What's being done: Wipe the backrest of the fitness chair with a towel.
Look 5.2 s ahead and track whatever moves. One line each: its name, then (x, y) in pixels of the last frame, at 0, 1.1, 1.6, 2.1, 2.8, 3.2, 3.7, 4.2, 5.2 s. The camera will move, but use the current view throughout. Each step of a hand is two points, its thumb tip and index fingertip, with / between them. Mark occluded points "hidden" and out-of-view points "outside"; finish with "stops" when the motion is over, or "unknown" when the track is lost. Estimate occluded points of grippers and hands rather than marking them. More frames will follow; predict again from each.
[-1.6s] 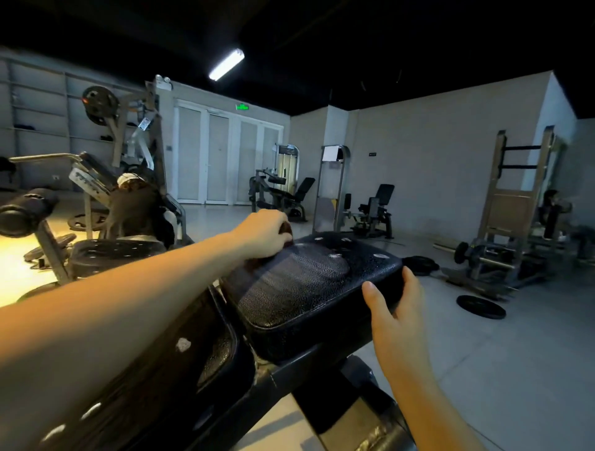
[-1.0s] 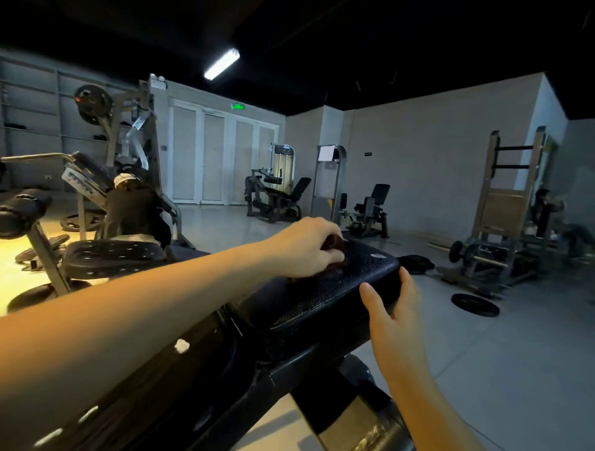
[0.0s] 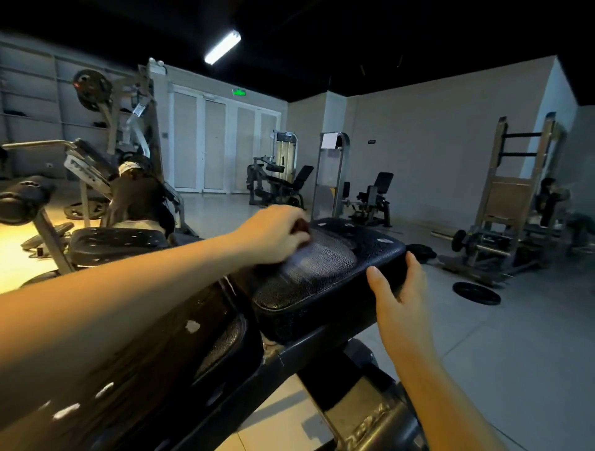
dark red towel: (298, 231) (276, 227) (265, 233) (287, 231) (312, 248) (329, 249) (338, 253) (336, 249) (369, 237)
left hand: (308, 235)/(304, 233) (289, 231)/(284, 230) (278, 237)/(273, 237) (302, 237)/(297, 236) (324, 255)/(323, 251) (341, 259)/(341, 254) (347, 263)/(347, 259) (346, 258)/(346, 253) (379, 244)/(375, 240)
right hand: (373, 266)/(406, 245) (373, 266)/(405, 244) (369, 269)/(403, 245) (365, 268)/(402, 243) (367, 269)/(404, 243) (367, 269)/(402, 243) (367, 268)/(402, 240) (366, 266)/(403, 242) (364, 269)/(393, 239)

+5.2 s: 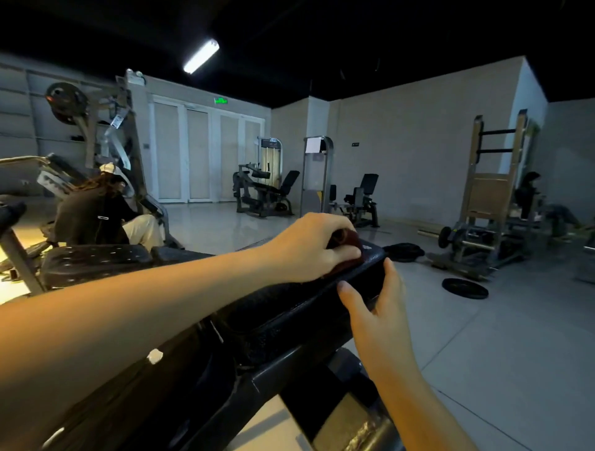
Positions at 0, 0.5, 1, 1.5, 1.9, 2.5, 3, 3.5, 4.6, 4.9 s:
dark red towel: (346, 245) (344, 238) (355, 241) (351, 241) (366, 238) (349, 235) (299, 231) (277, 225) (317, 222) (296, 224)
left hand: (356, 251)/(353, 247) (355, 246)/(350, 243) (365, 249)/(362, 248) (359, 246)/(357, 244) (374, 243)/(373, 241) (359, 241)/(356, 241) (312, 225)/(302, 225) (287, 228)/(280, 227) (329, 229)/(325, 226) (308, 227)/(302, 224)

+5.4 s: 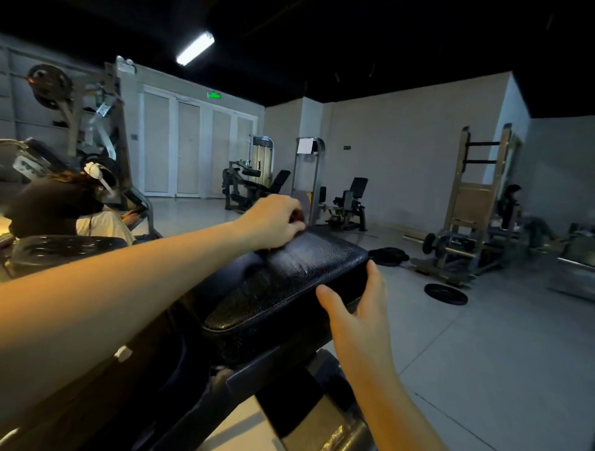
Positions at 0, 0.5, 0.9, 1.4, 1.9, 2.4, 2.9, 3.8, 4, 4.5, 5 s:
dark red towel: (295, 221) (286, 225) (297, 234) (290, 244) (285, 261) (282, 251) (289, 241) (276, 223) (336, 241) (339, 234) (338, 229)
left hand: (304, 224)/(296, 223) (296, 226)/(288, 225) (308, 237)/(302, 233) (302, 249)/(297, 247) (292, 265)/(298, 262) (286, 255)/(287, 250) (299, 242)/(299, 241) (284, 223)/(279, 227) (343, 242)/(339, 241) (344, 237)/(341, 235) (344, 233)/(340, 232)

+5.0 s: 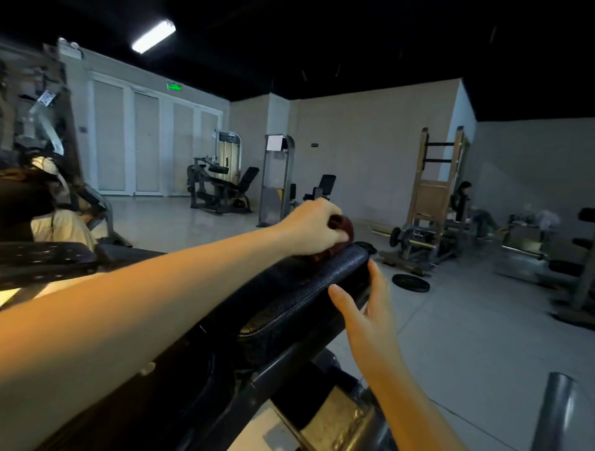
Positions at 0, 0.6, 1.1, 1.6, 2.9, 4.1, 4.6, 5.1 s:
dark red towel: (338, 232) (345, 232) (341, 243) (334, 239) (268, 229) (307, 264) (327, 258) (331, 250)
left hand: (344, 235)/(339, 234) (350, 236)/(346, 235) (343, 245)/(344, 241) (338, 243)/(340, 240) (279, 231)/(275, 229) (315, 270)/(317, 262) (333, 263)/(335, 255) (336, 255)/(336, 250)

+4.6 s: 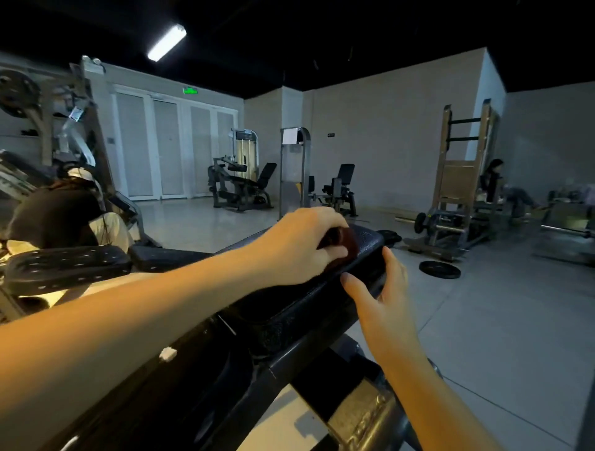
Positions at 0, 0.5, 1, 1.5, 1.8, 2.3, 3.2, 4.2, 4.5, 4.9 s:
dark red towel: (339, 244) (344, 235) (357, 226) (371, 225) (311, 217) (319, 215) (283, 215) (263, 224) (294, 240) (331, 246)
left hand: (346, 249)/(347, 241) (348, 240)/(349, 236) (361, 230)/(360, 228) (375, 229)/(374, 227) (320, 218)/(315, 218) (329, 221)/(328, 221) (291, 218)/(288, 218) (273, 225)/(271, 221) (301, 244)/(303, 236) (340, 252)/(341, 246)

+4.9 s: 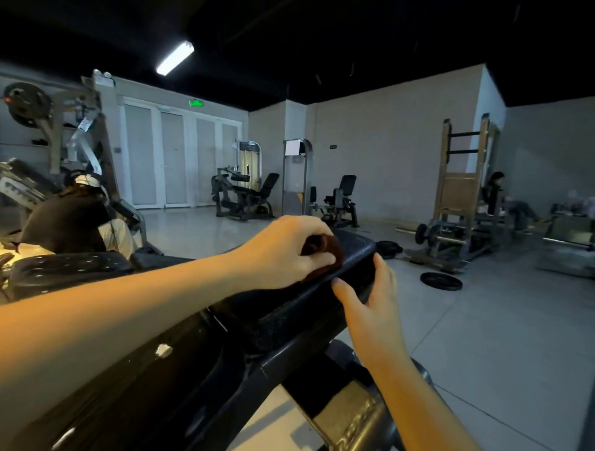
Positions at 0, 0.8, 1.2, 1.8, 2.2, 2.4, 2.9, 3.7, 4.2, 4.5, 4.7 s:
dark red towel: (324, 252) (299, 224) (296, 221) (350, 232) (318, 222) (323, 236) (303, 239) (303, 241) (329, 240) (295, 224) (333, 232)
left hand: (332, 257)/(333, 252) (310, 228)/(307, 226) (308, 224)/(303, 222) (356, 235)/(356, 234) (326, 227)/(324, 225) (332, 240)/(331, 237) (312, 241)/(312, 237) (311, 245)/(312, 242) (335, 244)/(335, 241) (304, 226)/(299, 227) (339, 237)/(338, 234)

